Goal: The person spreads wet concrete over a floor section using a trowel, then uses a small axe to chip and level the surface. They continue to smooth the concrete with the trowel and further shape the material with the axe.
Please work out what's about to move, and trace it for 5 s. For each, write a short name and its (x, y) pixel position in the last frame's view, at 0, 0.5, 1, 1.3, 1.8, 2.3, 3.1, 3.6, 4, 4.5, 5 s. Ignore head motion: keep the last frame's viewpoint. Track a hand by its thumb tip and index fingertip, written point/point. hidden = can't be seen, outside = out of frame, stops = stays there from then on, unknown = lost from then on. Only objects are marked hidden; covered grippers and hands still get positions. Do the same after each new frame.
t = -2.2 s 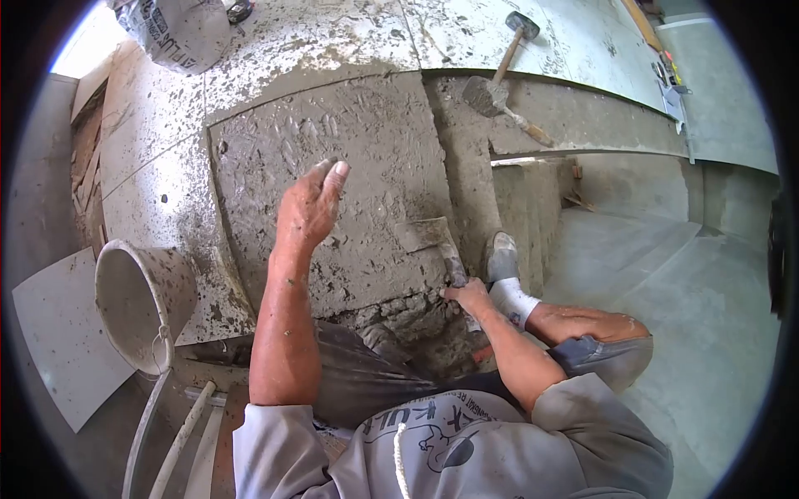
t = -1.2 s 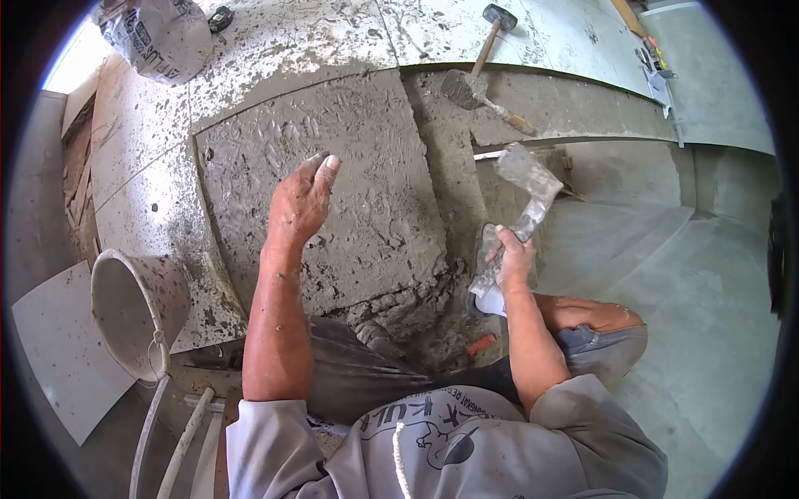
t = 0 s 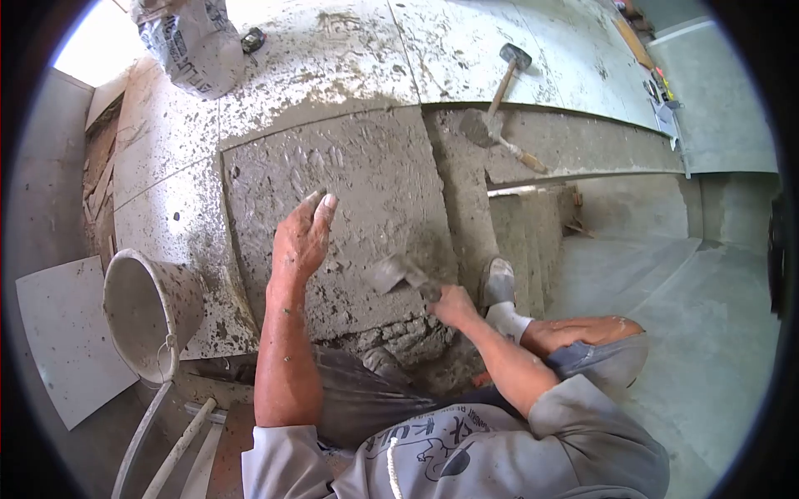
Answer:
small axe with metal handle: (422, 284) (421, 199) (431, 154) (456, 146) (416, 151) (417, 150) (412, 142) (441, 139) (435, 143) (431, 140) (388, 143)
left hand: (330, 196)/(315, 195) (279, 221)/(271, 215) (262, 245)/(256, 240) (265, 243)/(257, 241) (275, 240)/(264, 236) (305, 265)/(277, 259) (350, 247)/(299, 232) (350, 247)/(297, 233) unknown
right hand: (431, 301)/(437, 293) (413, 210)/(421, 211) (421, 153)/(424, 160) (433, 143)/(434, 153) (411, 149)/(412, 160) (406, 149)/(406, 160) (405, 147)/(404, 157) (425, 140)/(421, 150) (417, 142)/(412, 154) (406, 142)/(404, 154) (378, 148)/(379, 158)

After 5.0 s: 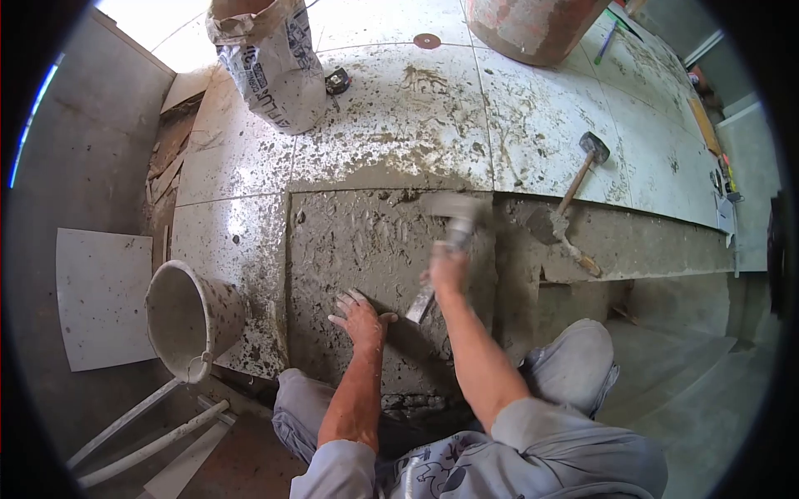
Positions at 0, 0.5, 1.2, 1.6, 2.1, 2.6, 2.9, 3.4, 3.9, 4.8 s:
small axe with metal handle: (453, 237) (421, 232) (419, 238) (402, 236) (378, 229) (335, 222) (330, 232) (337, 227) (350, 237) (322, 267)
right hand: (442, 240)/(441, 249) (413, 239)/(416, 251) (411, 240)/(415, 253) (403, 237)/(408, 246) (372, 241)/(383, 242) (354, 225)/(349, 217) (349, 235)/(347, 226) (358, 242)/(358, 229) (369, 246)/(371, 230) (346, 271)/(345, 260)

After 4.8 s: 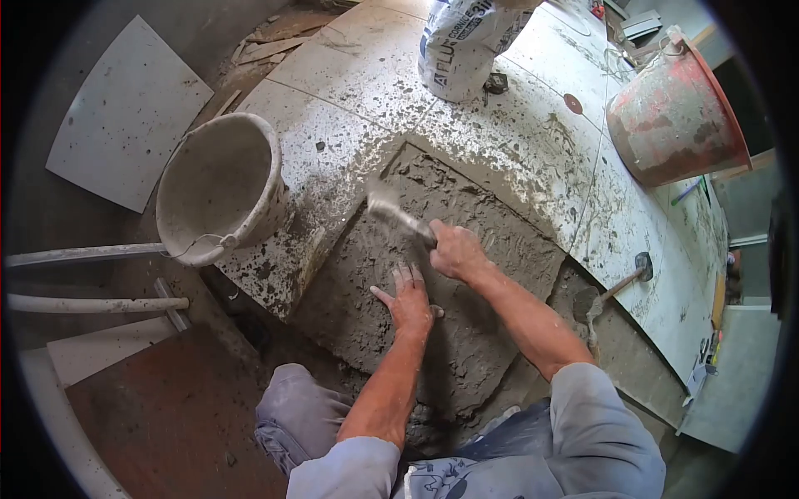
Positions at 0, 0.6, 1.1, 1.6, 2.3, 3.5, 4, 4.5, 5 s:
small axe with metal handle: (416, 227) (421, 206) (397, 244) (398, 251) (385, 276) (393, 261) (399, 235) (421, 204) (425, 231)
right hand: (440, 246)/(442, 235) (440, 238)/(444, 232) (424, 258)/(425, 248) (419, 264)/(423, 256) (414, 279)/(417, 270) (414, 271)/(418, 263) (421, 257)/(425, 249) (439, 232)/(440, 228) (446, 246)/(448, 242)

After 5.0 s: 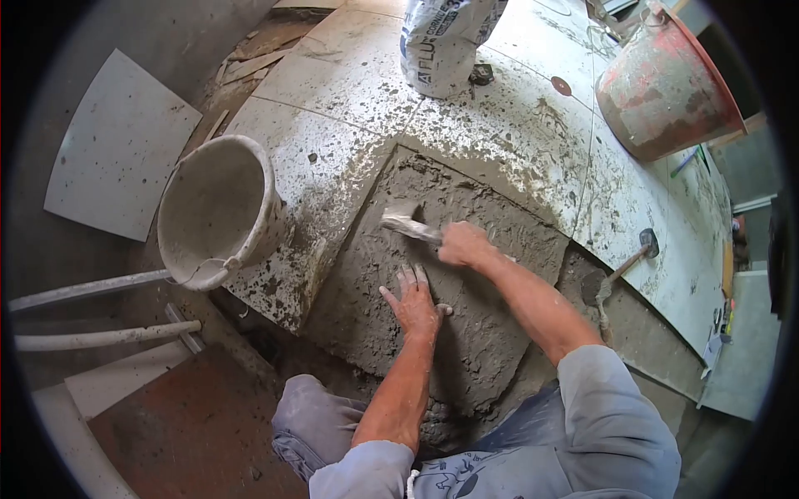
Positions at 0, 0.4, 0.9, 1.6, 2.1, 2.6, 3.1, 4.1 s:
small axe with metal handle: (424, 232) (431, 246) (432, 224) (425, 217) (408, 212) (390, 236) (414, 207) (409, 242)
right hand: (447, 245)/(449, 240) (447, 263)/(448, 258) (449, 247)/(449, 244) (434, 238)/(434, 234) (421, 241)/(422, 237) (418, 250)/(417, 239) (421, 236)/(423, 234) (430, 259)/(433, 253)

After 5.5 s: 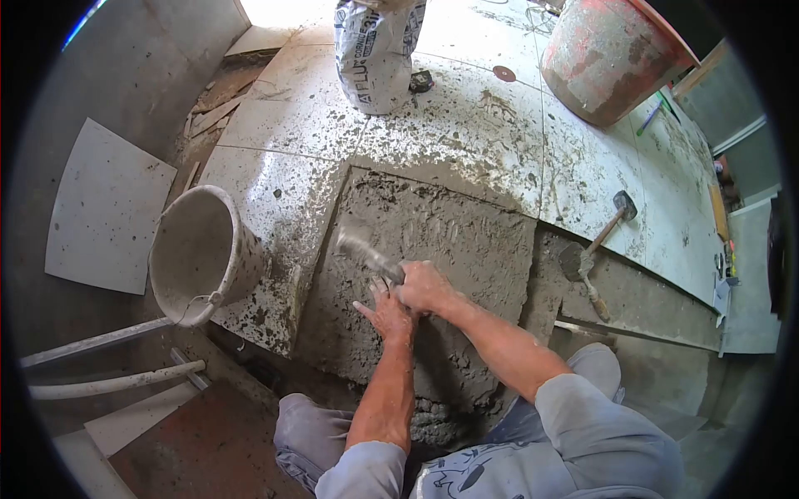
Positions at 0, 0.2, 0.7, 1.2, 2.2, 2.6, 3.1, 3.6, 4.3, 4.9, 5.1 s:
small axe with metal handle: (382, 264) (401, 251) (400, 238) (387, 262) (424, 249) (430, 242) (451, 241) (458, 245) (489, 247) (500, 249) (510, 261)
right hand: (405, 282)/(407, 276) (408, 277)/(416, 271) (411, 269)/(415, 264) (410, 277)/(413, 271) (432, 276)/(437, 271) (439, 271)/(448, 268) (457, 261)/(460, 261) (459, 264)/(466, 267) (485, 258)/(489, 264) (495, 263)/(498, 267) (504, 260)/(500, 269)

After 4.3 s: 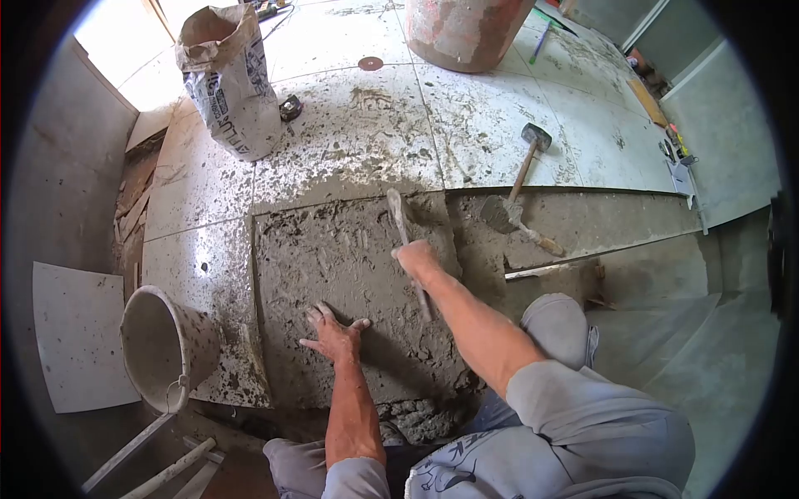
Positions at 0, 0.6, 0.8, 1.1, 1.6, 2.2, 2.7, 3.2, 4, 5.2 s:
small axe with metal handle: (403, 237) (413, 235) (422, 245) (509, 225) (581, 240) (578, 229) stops
trowel with wooden handle: (518, 226) (518, 226) (518, 226) (518, 226) (518, 226) (518, 226) (489, 174) (292, 203) (287, 210) (297, 393)
right hand: (397, 251)/(407, 254) (405, 254)/(413, 255) (407, 249)/(409, 258) (510, 235)/(517, 250) (590, 251)/(592, 244) (533, 248)/(537, 233) (481, 192)/(490, 189) (310, 227)/(316, 221) (312, 231)/(312, 218) (325, 408)/(327, 397)

